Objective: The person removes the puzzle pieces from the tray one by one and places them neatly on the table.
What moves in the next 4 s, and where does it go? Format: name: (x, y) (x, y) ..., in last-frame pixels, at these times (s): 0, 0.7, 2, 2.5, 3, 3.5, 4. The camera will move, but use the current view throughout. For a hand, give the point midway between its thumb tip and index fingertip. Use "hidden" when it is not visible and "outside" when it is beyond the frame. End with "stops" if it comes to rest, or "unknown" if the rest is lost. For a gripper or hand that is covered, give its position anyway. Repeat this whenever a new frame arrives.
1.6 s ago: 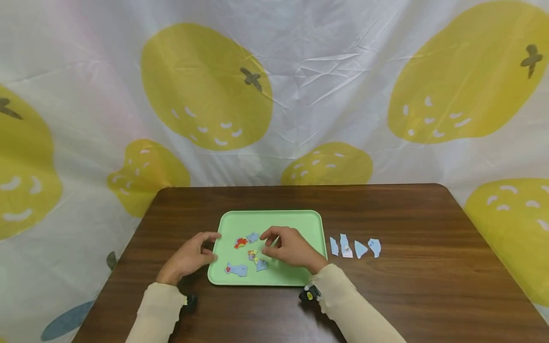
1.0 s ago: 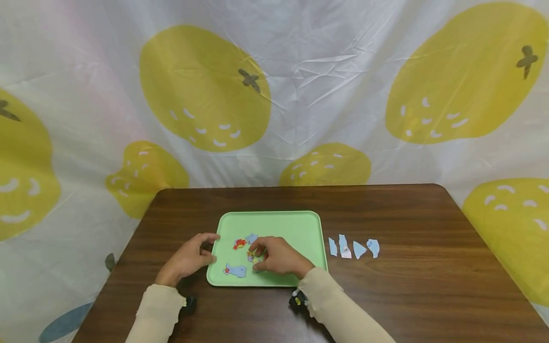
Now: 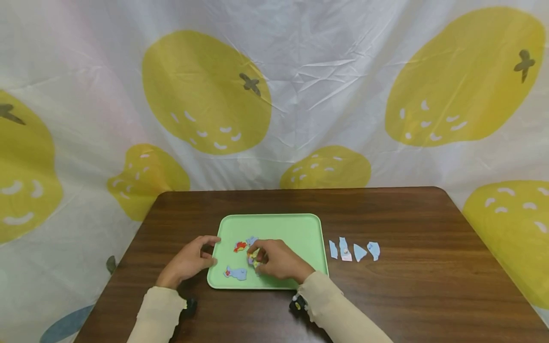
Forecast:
blue puzzle piece with yellow pattern: (256, 260) (260, 258) (293, 248) (316, 245) (337, 242) (368, 243) (389, 245)
right hand: (258, 257) (260, 252) (291, 240) (312, 238) (334, 234) (362, 235) (381, 237)

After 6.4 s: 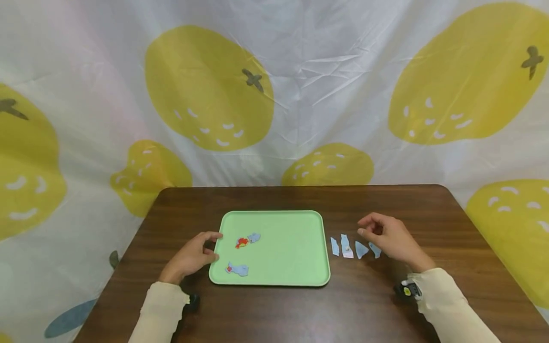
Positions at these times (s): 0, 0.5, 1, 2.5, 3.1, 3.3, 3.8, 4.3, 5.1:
small light blue puzzle piece: (254, 237) (254, 237) (254, 237) (254, 237) (254, 237) (254, 237) (257, 234) (261, 232) (277, 231)
right hand: (357, 226) (328, 223) (310, 220) (254, 229) (255, 233) (256, 233) (256, 231) (260, 229) (278, 224)

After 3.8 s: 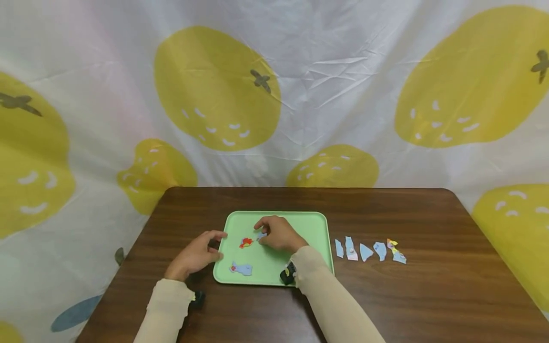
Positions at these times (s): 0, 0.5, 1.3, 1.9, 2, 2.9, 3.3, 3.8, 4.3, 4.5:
small light blue puzzle piece: (262, 234) (266, 232) (282, 232) (296, 235) (301, 235) (344, 237) (362, 236) (383, 237) (403, 243) (410, 248)
right hand: (261, 232) (265, 229) (283, 224) (297, 228) (301, 227) (344, 229) (360, 229) (381, 230) (400, 236) (406, 240)

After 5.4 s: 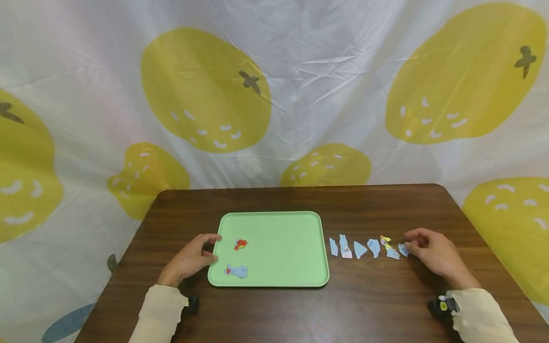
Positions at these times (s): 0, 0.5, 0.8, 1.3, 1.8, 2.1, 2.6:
right hand: (400, 236) (382, 228) (373, 223) (347, 216) (320, 212) (302, 212) (278, 214)

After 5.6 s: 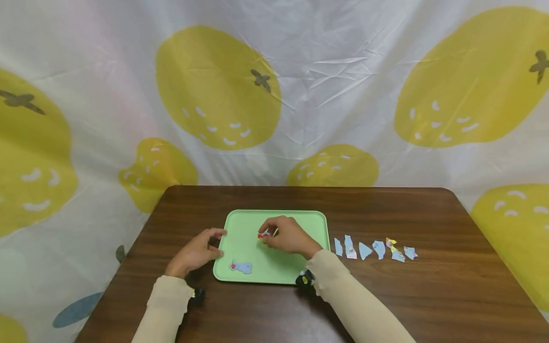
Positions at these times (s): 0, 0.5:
red and yellow puzzle piece: (263, 235) (276, 237)

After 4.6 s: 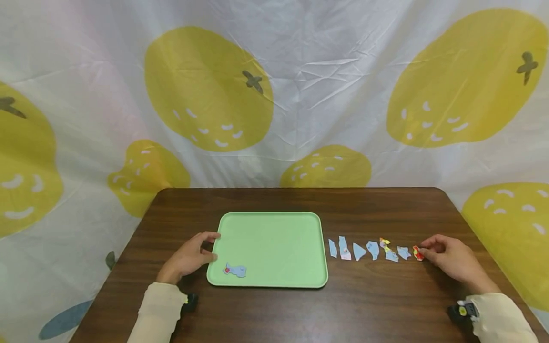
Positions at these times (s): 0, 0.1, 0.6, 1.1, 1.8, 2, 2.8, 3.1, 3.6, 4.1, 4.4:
right hand: (415, 244) (415, 242) (406, 235) (393, 227) (363, 214) (352, 210) (304, 213) (287, 214) (262, 222) (244, 240) (239, 253)

